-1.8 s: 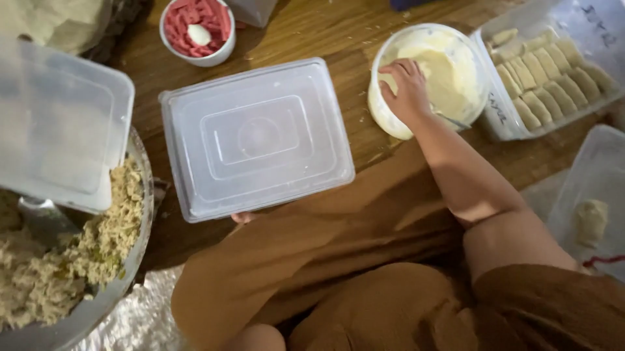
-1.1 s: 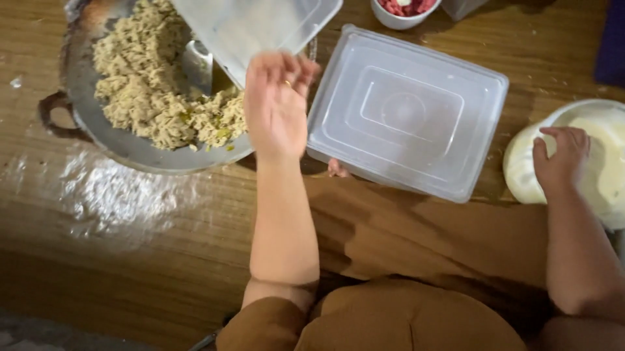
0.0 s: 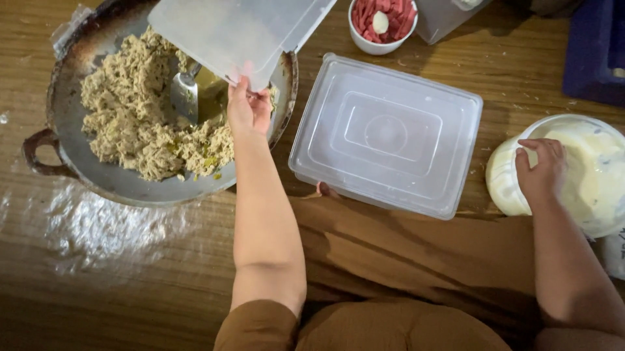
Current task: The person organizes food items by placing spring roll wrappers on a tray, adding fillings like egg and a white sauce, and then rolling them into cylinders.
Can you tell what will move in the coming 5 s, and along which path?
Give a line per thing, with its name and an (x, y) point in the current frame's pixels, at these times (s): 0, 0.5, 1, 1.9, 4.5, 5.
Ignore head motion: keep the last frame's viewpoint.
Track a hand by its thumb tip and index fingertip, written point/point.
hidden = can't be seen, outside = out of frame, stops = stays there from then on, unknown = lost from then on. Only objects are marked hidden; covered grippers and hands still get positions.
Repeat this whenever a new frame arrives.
translucent lid with broken edge: (239, 24) (324, 12) (425, 44) outside (614, 61) (614, 61)
clear rectangular plastic lid: (387, 134) (387, 134) (387, 134) (387, 134) (387, 134) (381, 145)
clear rectangular plastic container: (385, 141) (385, 141) (385, 141) (385, 141) (385, 141) (381, 156)
left hand: (247, 81)/(243, 78) (309, 79)/(300, 65) (356, 115)/(354, 93) (279, 123)/(277, 103) (295, 101)/(290, 94) (327, 141)/(305, 104)
right hand: (523, 151)/(522, 145) (525, 148)/(522, 142) (572, 128)/(511, 113) outside (406, 32)/(419, 29) (500, 221)/(497, 206)

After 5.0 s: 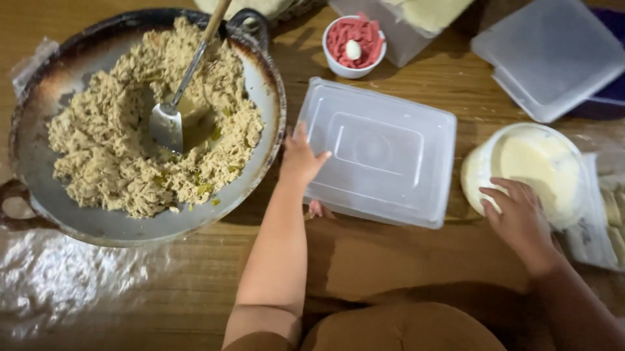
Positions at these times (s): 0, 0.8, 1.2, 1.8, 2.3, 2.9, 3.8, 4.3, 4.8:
clear rectangular plastic lid: (374, 151) (401, 168) (406, 161) (409, 168) (416, 155) (420, 147) (598, 64) (612, 89) (612, 89)
clear rectangular plastic container: (373, 161) (394, 171) (396, 167) (394, 160) stops
tray of six wrappers with egg and sausage: (430, 10) (430, 10) (430, 10) (430, 10) (430, 10) (430, 10) (430, 10) (554, 27) (566, 34)
left hand: (331, 152)/(304, 120) (351, 184)/(324, 160) (334, 151)/(322, 140) (339, 166)/(328, 160) (320, 131)/(312, 130) (363, 134)/(337, 127) (338, 119)/(339, 115) (342, 120)/(344, 119) (345, 129)/(348, 128)
right hand: (483, 204)/(478, 192) (494, 222)/(496, 213) (478, 223)/(479, 213) (479, 220)/(478, 212) (481, 211)/(479, 204) (497, 182)/(509, 177) (578, 105)/(584, 112) (569, 37)/(546, 46) (566, 48)/(558, 59)

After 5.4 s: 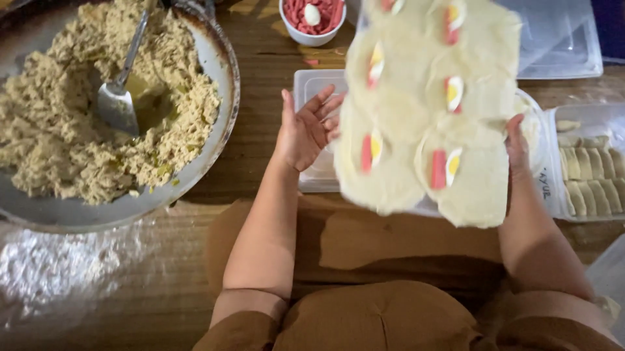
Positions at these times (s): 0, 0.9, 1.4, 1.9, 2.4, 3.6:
tray of six wrappers with egg and sausage: (430, 107) (368, 117) stops
left hand: (282, 92)/(331, 87) (352, 161)/(378, 165) (391, 171)/(390, 179) (249, 80)/(199, 71) (223, 64)/(192, 53) (206, 73)/(177, 81)
right hand: (514, 121)/(488, 114) (374, 33)/(369, 50) (489, 86)/(470, 86) (476, 131)/(476, 139) (397, 38)/(384, 45) outside

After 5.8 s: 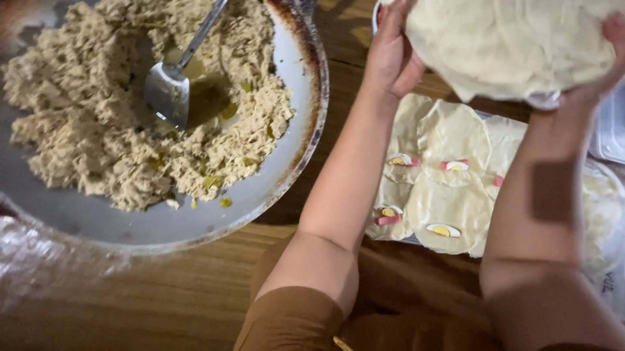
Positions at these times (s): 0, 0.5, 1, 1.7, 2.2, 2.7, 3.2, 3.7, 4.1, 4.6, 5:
tray with stack of plain wrappers: (513, 41) (445, 62) (215, 95) (201, 109) (177, 120) (202, 137) stops
metal spoon: hidden hidden hidden hidden hidden hidden (569, 239) (561, 228) (584, 231) (513, 170) (607, 176)
left hand: outside (308, 63)/(319, 47) (72, 247)/(87, 187) (77, 206)/(89, 178) (31, 213)/(79, 230) (183, 213)/(97, 191) (486, 185)/(456, 162) (430, 135)/(412, 129) (407, 132)/(402, 126) (401, 135)/(400, 128) (402, 136)/(403, 131)

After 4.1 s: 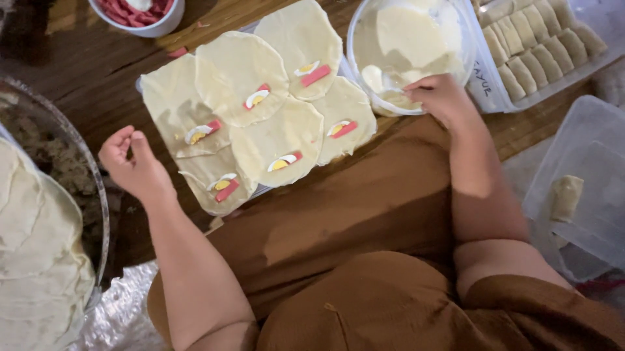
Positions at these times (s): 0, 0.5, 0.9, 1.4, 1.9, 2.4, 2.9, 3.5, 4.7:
metal spoon: (389, 86) (268, 87) (351, 28) (355, 42) (359, 55) (393, 49) (377, 80) (362, 131) (342, 118)
left hand: (133, 135)/(129, 132) (138, 138)/(135, 132) (143, 137)/(141, 132) (144, 139)/(142, 136) (142, 139)/(141, 135) (147, 136)/(147, 133) (144, 137)/(145, 134) (149, 140)/(144, 139) (144, 143)/(141, 137)
right hand: (411, 95)/(403, 96) (299, 86)/(295, 82) (372, 51)/(365, 43) (398, 89)/(388, 92) (379, 76)/(374, 72) (409, 57)/(401, 55) (398, 87)/(387, 85) (387, 140)/(382, 135) (367, 130)/(362, 124)

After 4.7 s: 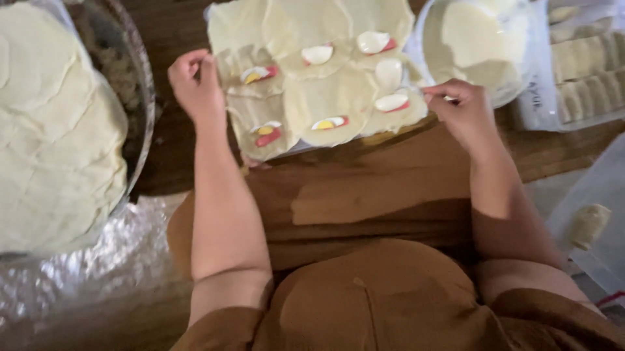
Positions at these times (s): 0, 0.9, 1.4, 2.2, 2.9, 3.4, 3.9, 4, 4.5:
metal spoon: (405, 83) (449, 83) (365, 38) (467, 55) (445, 65) (280, 125) (361, 105) (360, 115) (353, 34)
right hand: (428, 99)/(422, 94) (461, 92)/(456, 91) (387, 58)/(383, 53) (482, 54)/(479, 55) (460, 88)/(456, 80) (307, 131)/(299, 126) (380, 118)/(376, 111) (383, 127)/(375, 120) (372, 57)/(368, 49)

